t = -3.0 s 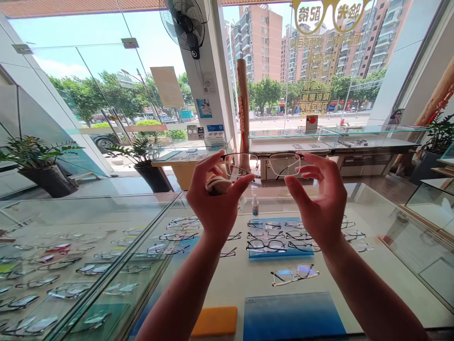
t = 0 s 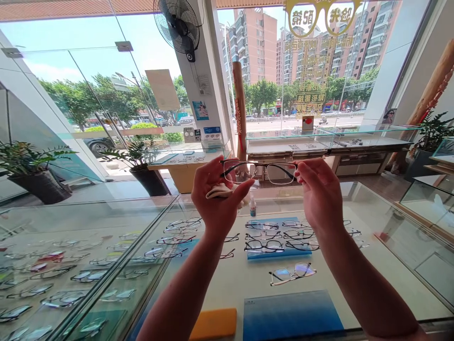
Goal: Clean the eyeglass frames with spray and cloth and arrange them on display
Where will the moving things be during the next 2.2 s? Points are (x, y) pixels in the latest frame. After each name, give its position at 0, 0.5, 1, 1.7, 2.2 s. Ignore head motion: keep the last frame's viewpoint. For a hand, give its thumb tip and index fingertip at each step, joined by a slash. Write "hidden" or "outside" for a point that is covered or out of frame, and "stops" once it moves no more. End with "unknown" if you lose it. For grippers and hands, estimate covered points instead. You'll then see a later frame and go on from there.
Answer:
thin metal eyeglasses with dark temples: (260, 171) (274, 173) (256, 190) (224, 220) (223, 221)
beige cleaning cloth: (219, 191) (251, 218) (240, 246) (191, 225) (191, 226)
left hand: (254, 180)/(225, 159) (253, 174)/(256, 176) (252, 195)/(262, 205) (175, 203)/(178, 213) (173, 201)/(178, 214)
right hand: (300, 166)/(296, 168) (277, 182)/(277, 174) (262, 196)/(261, 194) (230, 224)/(233, 227) (229, 228)/(232, 228)

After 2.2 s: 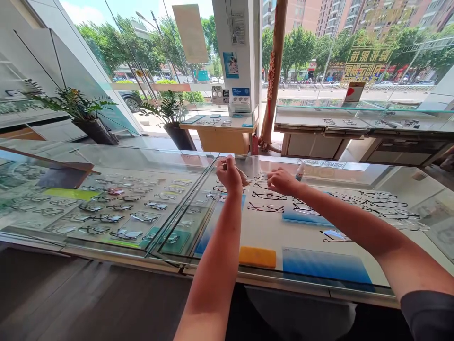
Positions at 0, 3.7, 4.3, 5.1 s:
round wire-rimmed eyeglasses: hidden (330, 169) (321, 177) (319, 180)
beige cleaning cloth: (242, 177) hidden (293, 193) (300, 196)
right hand: (269, 187)/(271, 188) (336, 172)/(330, 169) (328, 182)/(318, 177) (331, 182)/(319, 178)

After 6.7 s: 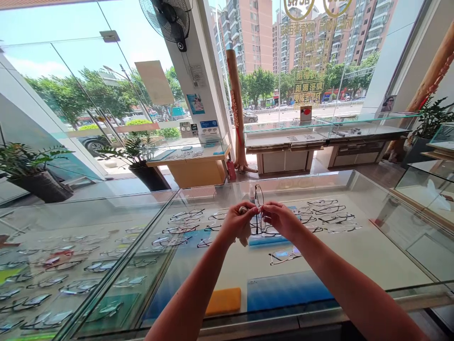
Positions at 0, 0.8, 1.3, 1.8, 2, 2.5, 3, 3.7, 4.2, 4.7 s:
round wire-rimmed eyeglasses: (258, 209) (266, 197) (273, 195) (295, 184) (296, 184) (296, 181) (278, 195) (254, 211) (266, 202) (279, 187)
beige cleaning cloth: (244, 228) (237, 222) (251, 221) (241, 207) (242, 203) (245, 194) (231, 233) (235, 239) (235, 240) (240, 227)
small spray bottle: (252, 194) (252, 194) (252, 194) (252, 194) (252, 194) (239, 176) (221, 204) hidden hidden (236, 197)
left hand: (260, 209)/(256, 213) (227, 193)/(244, 197) (260, 216)/(264, 209) (252, 203)/(248, 200) (256, 197)/(245, 194) (248, 178)/(244, 182) (235, 215)/(230, 212) (244, 208)/(244, 222) (247, 210)/(248, 226) (246, 203)/(242, 200)
right hand: (264, 207)/(264, 209) (273, 201)/(275, 203) (279, 197)/(279, 200) (298, 183)/(297, 185) (298, 182)/(297, 183) (298, 182)/(297, 183) (278, 196)/(280, 199) (257, 217)/(260, 219) (267, 204)/(269, 206) (281, 190)/(281, 191)

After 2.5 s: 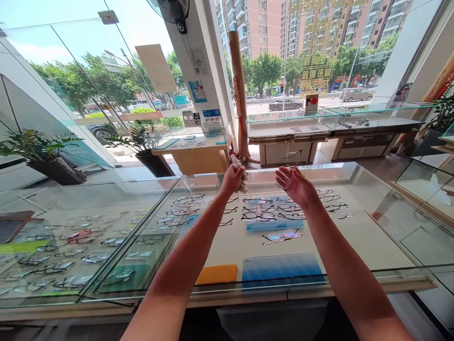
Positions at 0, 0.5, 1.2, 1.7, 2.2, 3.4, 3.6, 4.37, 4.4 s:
round wire-rimmed eyeglasses: (291, 170) (273, 183) (249, 197) (261, 189) (274, 175) (283, 169) stops
beige cleaning cloth: (243, 182) (227, 217) (230, 222) (231, 223) (236, 211) (239, 184) (240, 180) (252, 175) (251, 177)
small spray bottle: (236, 164) (217, 189) hidden hidden (232, 184) (266, 181) (266, 181) hidden hidden
left hand: (246, 167)/(243, 171) (230, 200)/(226, 197) (240, 194)/(240, 208) (242, 196)/(243, 211) (242, 190)/(239, 188) (256, 171)/(251, 174) (243, 163)/(241, 159) (258, 158)/(257, 163) (257, 157)/(256, 163)
right hand: (292, 171)/(292, 172) (272, 184)/(274, 187) (251, 203)/(254, 205) (261, 190)/(263, 193) (275, 178)/(276, 179) (281, 173)/(281, 175) (283, 173)/(283, 174) (289, 170)/(291, 172) (289, 168)/(291, 170)

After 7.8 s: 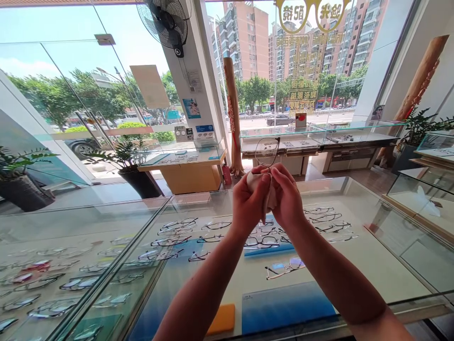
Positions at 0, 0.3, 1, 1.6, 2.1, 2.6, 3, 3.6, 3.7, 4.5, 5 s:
round wire-rimmed eyeglasses: (267, 161) (268, 160) (269, 163) (261, 169) (267, 190) (265, 190) (261, 195) (261, 195) (260, 195) (262, 171) (265, 172)
beige cleaning cloth: (264, 192) (272, 187) (268, 193) (249, 184) (245, 188) (247, 186) (247, 189) (247, 189) (247, 191) (241, 175) (248, 180)
left hand: (270, 174)/(269, 171) (268, 172)/(273, 182) (272, 175)/(272, 178) (240, 160)/(247, 173) (246, 169)/(246, 177) (259, 178)/(254, 174) (239, 162)/(243, 180) (255, 172)/(252, 176) (250, 167)/(249, 178) (225, 153)/(244, 155) (237, 160)/(247, 165)
right hand: (271, 170)/(269, 179) (274, 169)/(272, 176) (270, 171)/(270, 179) (267, 174)/(269, 179) (259, 184)/(260, 189) (258, 184)/(255, 185) (253, 189)/(251, 192) (257, 186)/(252, 188) (254, 189)/(249, 192) (261, 176)/(263, 180) (261, 181)/(258, 187)

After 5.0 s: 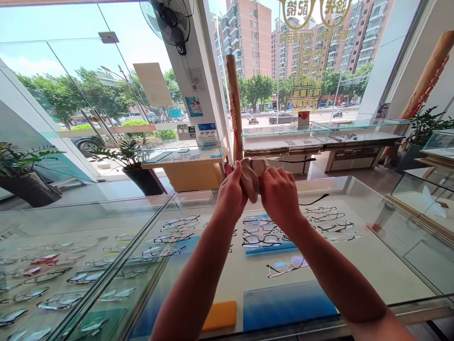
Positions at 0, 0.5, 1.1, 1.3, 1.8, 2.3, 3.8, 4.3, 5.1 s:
round wire-rimmed eyeglasses: (267, 170) (274, 165) (286, 158) (280, 165) (258, 181) (250, 185) (278, 182) (257, 161) (256, 159)
beige cleaning cloth: (250, 178) (260, 186) (244, 177) (237, 179) (235, 177) (232, 179) (232, 188) (213, 180) (210, 181)
left hand: (239, 158)/(250, 163) (260, 167)/(267, 174) (264, 176)/(256, 189) (261, 176)/(253, 175) (217, 155)/(234, 155) (216, 156)/(238, 153) (272, 195)/(257, 158) (247, 171)/(215, 148) (246, 171)/(211, 152)
right hand: (263, 179)/(260, 185) (263, 172)/(261, 179) (292, 157)/(289, 163) (286, 164)/(284, 171) (256, 186)/(255, 191) (249, 195)/(247, 200) (283, 182)/(282, 191) (294, 170)/(299, 149) (278, 174)/(294, 145)

